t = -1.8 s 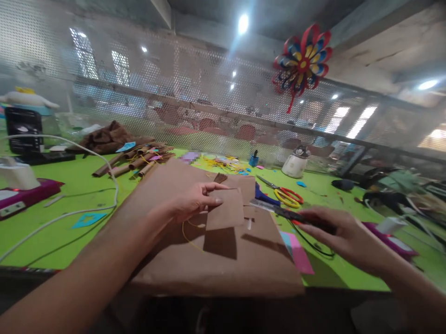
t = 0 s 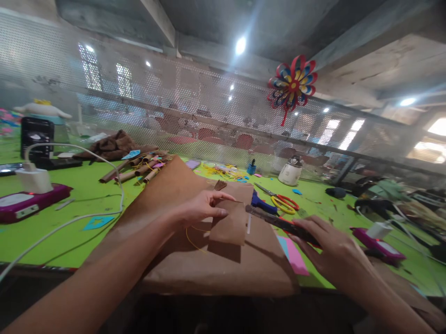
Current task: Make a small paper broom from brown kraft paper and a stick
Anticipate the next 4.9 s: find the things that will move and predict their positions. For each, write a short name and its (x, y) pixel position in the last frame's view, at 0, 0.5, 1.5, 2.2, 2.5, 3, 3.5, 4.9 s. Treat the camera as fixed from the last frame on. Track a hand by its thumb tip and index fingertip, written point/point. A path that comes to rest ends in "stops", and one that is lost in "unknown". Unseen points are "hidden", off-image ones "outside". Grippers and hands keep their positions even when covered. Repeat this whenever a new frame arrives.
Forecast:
red and black utility knife: (282, 225) (280, 252) (284, 283) (283, 294) (281, 288) (271, 288) (266, 287) (259, 289)
small kraft paper square with folded edge: (229, 223) (234, 235) (242, 262) (241, 263) stops
left hand: (231, 216)/(237, 203) (236, 226)/(244, 219) (238, 257)/(248, 251) (237, 257)/(247, 250) (238, 257)/(248, 251) stops
right hand: (295, 237)/(291, 227) (287, 263)/(278, 251) (297, 296)/(280, 276) (306, 318)/(288, 294) (296, 307)/(279, 287) (289, 307)/(273, 288) (281, 303)/(267, 289) (274, 305)/(263, 295)

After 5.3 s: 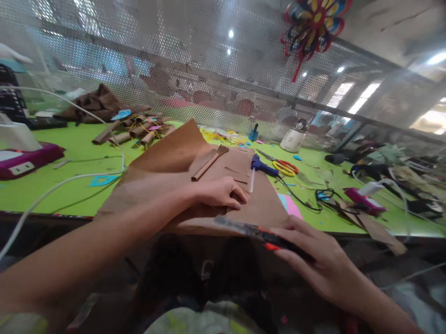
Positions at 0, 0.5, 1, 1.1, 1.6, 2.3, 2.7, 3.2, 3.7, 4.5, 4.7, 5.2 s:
red and black utility knife: (265, 238) (277, 153) (239, 151) (235, 149) (262, 157) stops
small kraft paper square with folded edge: (239, 213) (236, 187) (233, 178) (232, 176) (237, 177) (227, 170) (201, 148) (204, 149) (206, 149) (229, 170) (230, 173) (231, 170)
small kraft paper square: hidden hidden hidden hidden hidden (248, 156) (227, 165) (211, 169) (215, 181) hidden hidden hidden
left hand: (240, 210)/(248, 206) (234, 182)/(240, 163) unknown
right hand: (285, 251)/(271, 236) (273, 154)/(274, 162) (240, 148)/(241, 157) (240, 148)/(240, 158) (246, 161)/(248, 166) (258, 152)/(253, 146) (238, 165)/(232, 164) (221, 164)/(219, 163) (248, 147)/(244, 154) (243, 145)/(238, 157) (235, 153)/(237, 162) (237, 156)/(234, 156)

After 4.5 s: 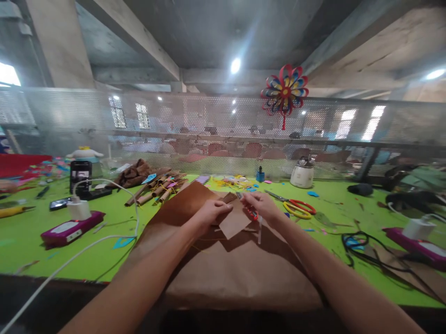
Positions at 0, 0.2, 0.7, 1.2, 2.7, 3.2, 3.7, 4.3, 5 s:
small kraft paper square with folded edge: (234, 220) (235, 224) (236, 219) (236, 216) (236, 223) (239, 224) (238, 222) (237, 223) (234, 202)
left hand: (236, 206)/(231, 212) (238, 208)/(232, 215) (234, 207)/(231, 209) (231, 205)/(231, 202) (236, 212)/(236, 217) (237, 212)/(235, 217) (239, 213)/(232, 219) (236, 212)/(232, 210) (233, 206)/(233, 206)
right hand: (243, 194)/(243, 205) (237, 203)/(243, 210) (239, 206)/(237, 205) (244, 206)/(240, 201) (245, 211)/(243, 212) (237, 207)/(241, 214) (236, 211)/(241, 216) (240, 211)/(238, 208) (239, 206)/(237, 206)

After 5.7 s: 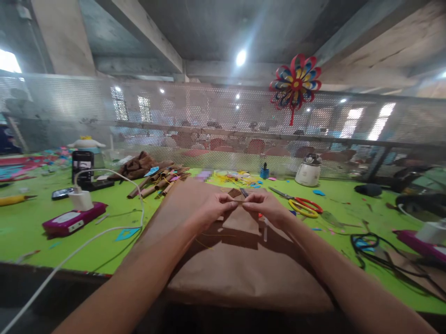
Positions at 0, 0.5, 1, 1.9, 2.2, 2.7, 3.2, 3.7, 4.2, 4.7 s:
left hand: (240, 205)/(237, 208) (237, 203)/(237, 199) (237, 202)/(237, 202) (240, 205)/(238, 212) (240, 205)/(235, 214) (240, 205)/(236, 213) (238, 203)/(234, 211) (240, 204)/(235, 212) (238, 207)/(235, 213) (241, 209)/(237, 210)
right hand: (243, 206)/(246, 208) (248, 205)/(247, 198) (249, 205)/(247, 200) (243, 205)/(244, 209) (243, 203)/(246, 209) (243, 205)/(243, 209) (247, 201)/(252, 206) (247, 201)/(249, 204) (249, 199)/(250, 206) (248, 200)/(251, 207)

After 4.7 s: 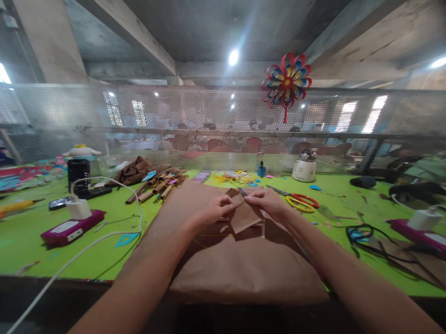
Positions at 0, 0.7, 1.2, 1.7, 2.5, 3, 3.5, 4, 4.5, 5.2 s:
small kraft paper square with folded edge: (244, 216) (240, 218) (242, 219) (245, 228) (248, 246) (255, 256) (252, 257) stops
left hand: (238, 209)/(234, 210) (235, 208)/(231, 211) (237, 207)/(232, 210) (235, 201)/(239, 209) (241, 234)/(236, 234) (242, 244)/(242, 247) (241, 244)/(240, 248) (235, 242)/(235, 247) (240, 244)/(238, 247) (239, 246)/(238, 252)
right hand: (245, 200)/(248, 206) (244, 200)/(253, 213) (247, 208)/(237, 201) (242, 214)/(246, 218) (246, 233)/(249, 234) (250, 244)/(250, 250) (248, 243)/(249, 246) (256, 243)/(257, 250) (253, 243)/(256, 250) (268, 248)/(269, 254)

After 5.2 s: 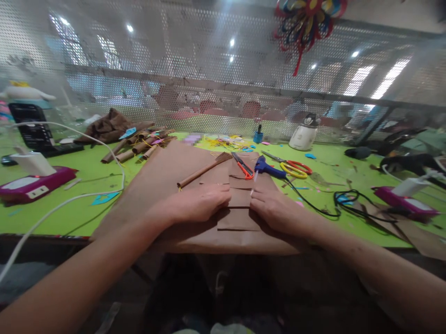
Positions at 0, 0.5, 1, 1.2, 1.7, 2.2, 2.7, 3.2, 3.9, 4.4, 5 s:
small kraft paper square with folded edge: (237, 218) (233, 211) (231, 209) (230, 208) (228, 201) (229, 193) (232, 196) (236, 193) (234, 193) (239, 207) (229, 212)
left hand: (226, 207)/(224, 212) (233, 185)/(223, 202) (237, 194)/(226, 204) (234, 197)/(224, 202) (229, 187)/(222, 193) (228, 183)/(220, 190) (229, 184)/(223, 190) (226, 185)/(217, 188) (226, 184)/(224, 186) (233, 182)/(233, 189) (222, 202)/(220, 204)
right hand: (255, 209)/(255, 214) (252, 207)/(254, 208) (249, 200)/(249, 203) (249, 196)/(250, 202) (231, 185)/(237, 194) (238, 180)/(242, 190) (233, 183)/(237, 190) (238, 179)/(248, 189) (246, 186)/(234, 173) (236, 194)/(239, 201) (232, 203)/(230, 205)

